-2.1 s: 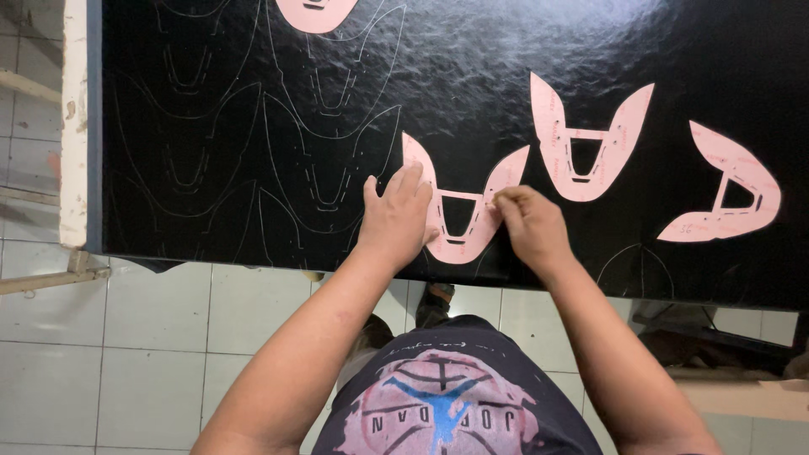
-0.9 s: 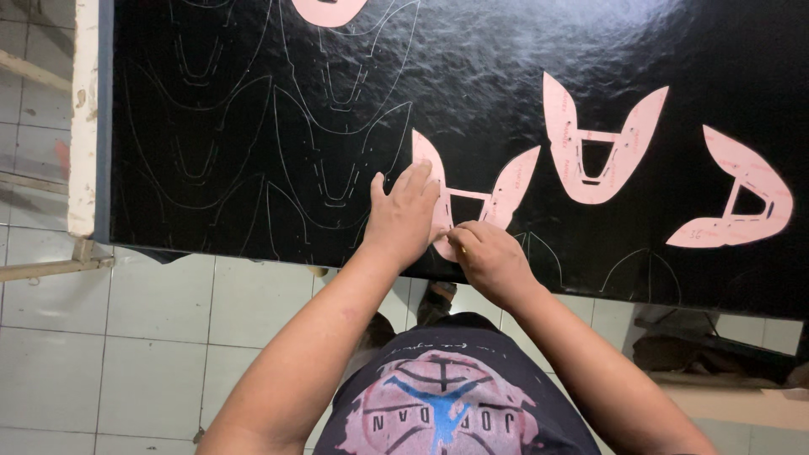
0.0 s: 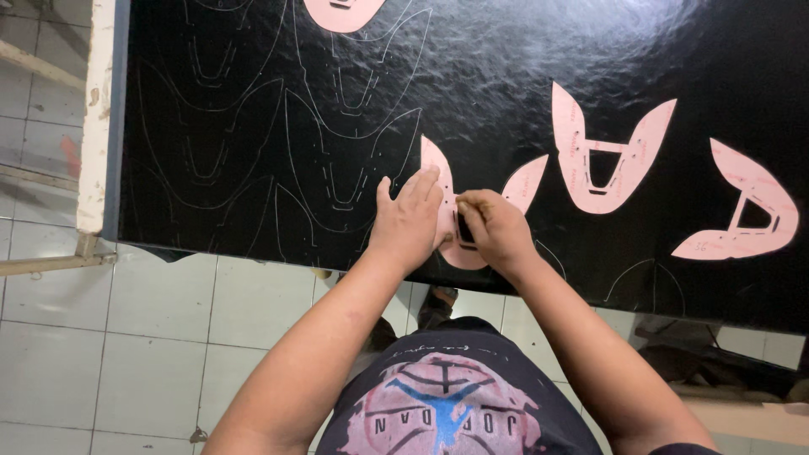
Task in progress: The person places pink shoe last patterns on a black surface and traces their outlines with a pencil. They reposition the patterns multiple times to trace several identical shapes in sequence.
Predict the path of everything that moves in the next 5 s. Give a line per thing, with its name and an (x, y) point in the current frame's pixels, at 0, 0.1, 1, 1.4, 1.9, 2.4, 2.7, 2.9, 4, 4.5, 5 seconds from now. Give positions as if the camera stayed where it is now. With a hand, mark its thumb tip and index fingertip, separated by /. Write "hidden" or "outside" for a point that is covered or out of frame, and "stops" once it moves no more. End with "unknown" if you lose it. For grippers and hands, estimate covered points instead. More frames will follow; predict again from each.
pink shoe pattern marked 38: (475, 200) (475, 200) (475, 200) (476, 203) (401, 147) (390, 213) (447, 180) (494, 134) (489, 113) stops
pink shoe pattern with red print: (607, 148) (607, 148) (607, 148) (607, 148) (623, 140) (677, 116) stops
thin yellow pencil: (460, 206) (458, 202) (449, 194) (565, 197) (589, 165) (583, 149) (579, 138) (576, 131) (557, 94) stops
left hand: (444, 235)/(437, 192) (445, 233)/(438, 192) (445, 218)/(439, 190) (449, 227)/(426, 190) (360, 180)/(358, 173) (398, 198)/(433, 194) (455, 207)/(462, 201) (412, 160)/(411, 154) (441, 135)/(432, 81) (443, 139)/(435, 87) (443, 141)/(433, 89)
right hand: (462, 208)/(461, 202) (462, 202)/(459, 197) (451, 190)/(451, 185) (549, 206)/(532, 201) (583, 175)/(574, 154) (496, 223)/(484, 215) (514, 179)/(506, 181) (551, 130)/(548, 133) (542, 106)/(564, 62) (542, 107)/(561, 68) (541, 110)/(560, 71)

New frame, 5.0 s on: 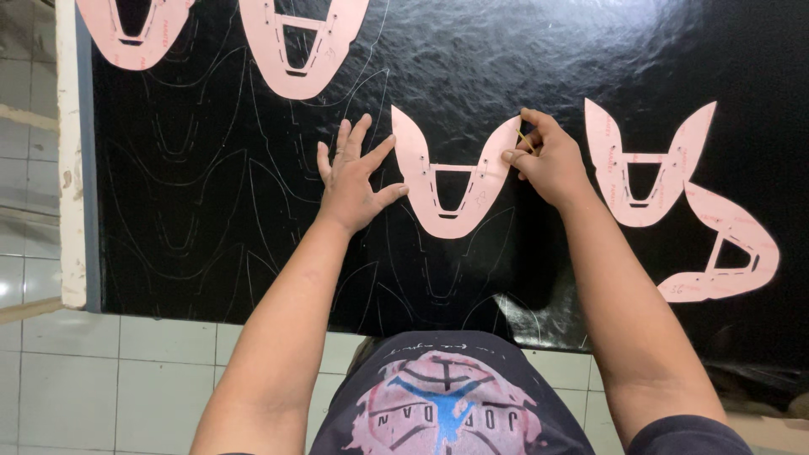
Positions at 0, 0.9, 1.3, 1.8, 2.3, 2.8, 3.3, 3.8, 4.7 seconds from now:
left hand: (407, 194)/(394, 143) (408, 194)/(394, 144) (407, 194)/(393, 144) (408, 194)/(394, 145) (408, 194)/(394, 145) (406, 190)/(395, 145) (442, 207)/(415, 181) (449, 230)/(443, 223) (429, 204)/(428, 182)
right hand: (505, 156)/(523, 114) (505, 155)/(522, 110) (509, 153)/(523, 108) (510, 153)/(523, 108) (510, 153)/(522, 110) (509, 152)/(521, 110) (460, 137)/(455, 134) (405, 192)/(408, 194) (394, 96)/(396, 101)

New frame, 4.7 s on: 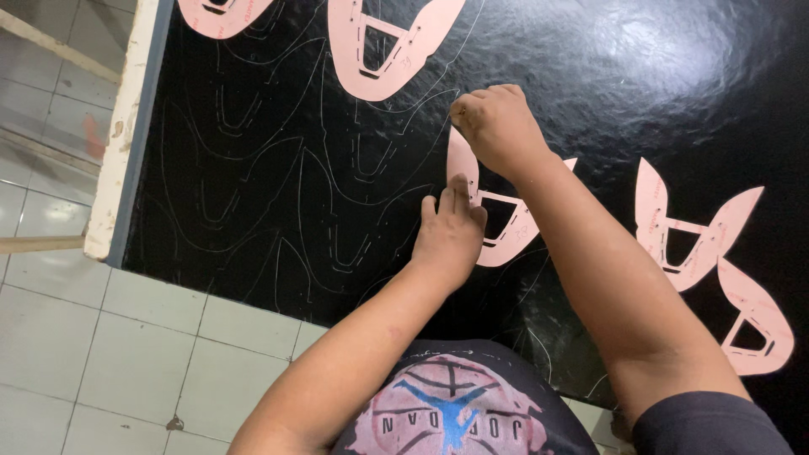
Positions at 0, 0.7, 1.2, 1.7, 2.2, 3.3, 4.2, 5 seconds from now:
thin yellow pencil: hidden (487, 192) (488, 191) (492, 201) (506, 235) (535, 199) (585, 159) (496, 272)
left hand: (467, 227)/(469, 206) (468, 228)/(471, 207) (470, 228)/(474, 198) (469, 236)/(474, 203) (471, 241)/(473, 211) (476, 230)/(507, 196) (483, 229)/(523, 196) (466, 215)/(473, 199)
right hand: (458, 117)/(458, 122) (493, 193)/(492, 190) (496, 191)/(494, 185) (498, 204)/(499, 198) (506, 238)/(507, 239) (537, 201)/(537, 197) (589, 157)/(591, 154) (498, 279)/(498, 271)

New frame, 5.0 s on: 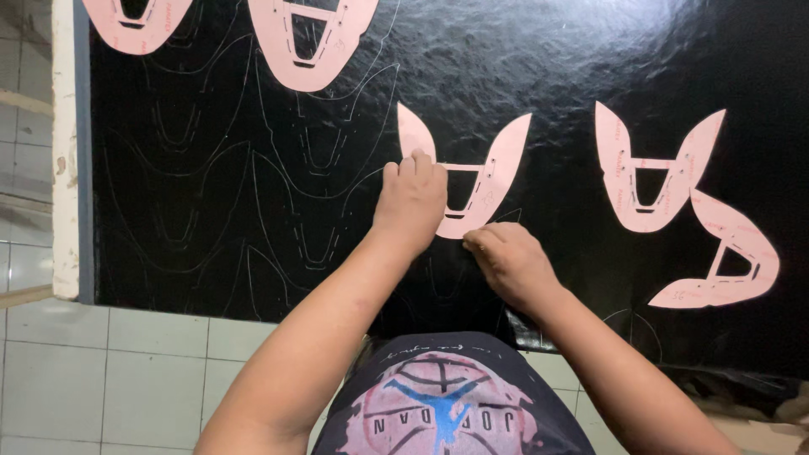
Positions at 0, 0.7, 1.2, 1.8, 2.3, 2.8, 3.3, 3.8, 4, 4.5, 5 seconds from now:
thin yellow pencil: (466, 243) (496, 199) (521, 164) (481, 179) (452, 190) (453, 216) (484, 198) (472, 210) (506, 183) (481, 191) (448, 214)
left hand: (430, 191)/(434, 174) (426, 201)/(428, 175) (434, 223)/(428, 195) (452, 229)/(441, 223) (433, 220)/(431, 187) (437, 226)/(433, 193) (435, 223)/(447, 195) (440, 223)/(459, 208) (434, 224)/(460, 208) (436, 224)/(460, 210) (436, 223)/(429, 192)
right hand: (469, 250)/(468, 242) (444, 239)/(438, 237) (526, 169)/(527, 161) (423, 210)/(422, 201) (464, 191)/(463, 184) (459, 226)/(458, 215) (486, 198)/(488, 194) (474, 214)/(476, 208) (494, 185)/(495, 181) (480, 196)/(484, 189) (449, 208)/(448, 199)

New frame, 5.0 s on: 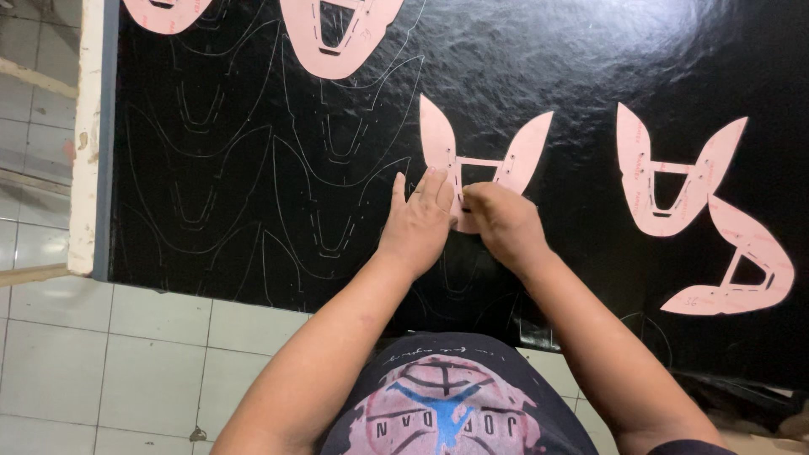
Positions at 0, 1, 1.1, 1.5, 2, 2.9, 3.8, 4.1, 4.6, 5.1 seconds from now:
pink shoe pattern marked 38: (479, 163) (479, 163) (479, 163) (479, 163) (479, 163) (479, 163) (479, 163) (479, 158) (472, 65) (510, 68)
thin yellow pencil: (466, 207) (466, 161) (465, 161) (458, 146) (461, 148) (517, 156) (575, 155) (579, 160) (573, 88) (589, 55)
left hand: (452, 217)/(447, 186) (449, 216)/(448, 177) (449, 213)/(450, 176) (451, 217)/(450, 177) (440, 210)/(454, 170) (443, 218)/(467, 203) (453, 219)/(467, 203) (478, 246)/(464, 184) (449, 132)/(459, 122) (455, 118)/(435, 66)
right hand: (468, 202)/(466, 193) (466, 162)/(462, 158) (464, 163)/(461, 158) (461, 147)/(460, 143) (466, 145)/(463, 140) (519, 157)/(522, 152) (550, 154)/(536, 162) (577, 142)/(546, 142) (537, 100)/(532, 96) (563, 69)/(575, 51)

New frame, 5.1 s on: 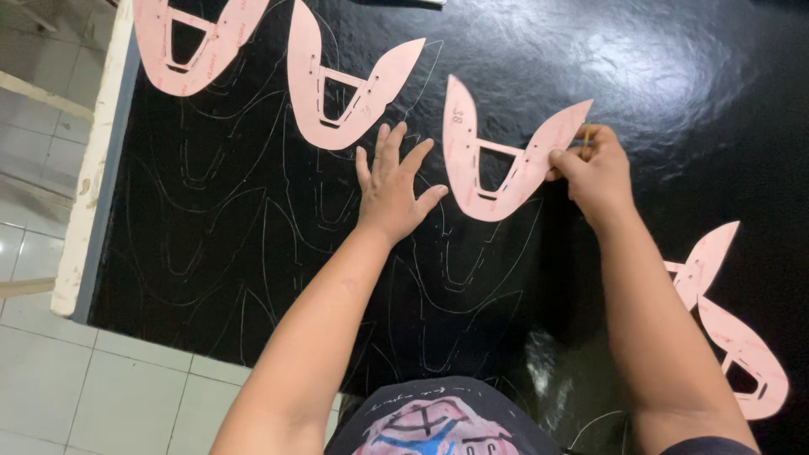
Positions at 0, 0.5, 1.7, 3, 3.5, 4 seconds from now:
thin yellow pencil: (580, 143) (568, 137) (566, 134) (561, 112) hidden hidden
left hand: (445, 190)/(429, 141) (441, 189)/(434, 148) (444, 187)/(432, 143) (450, 198)/(452, 182) (469, 205)/(442, 179) (461, 182)/(460, 170)
right hand: (554, 153)/(568, 137) (545, 154)/(567, 123) (537, 169)/(575, 105) (529, 142)/(557, 115) (435, 156)/(438, 156) (441, 84)/(441, 88)

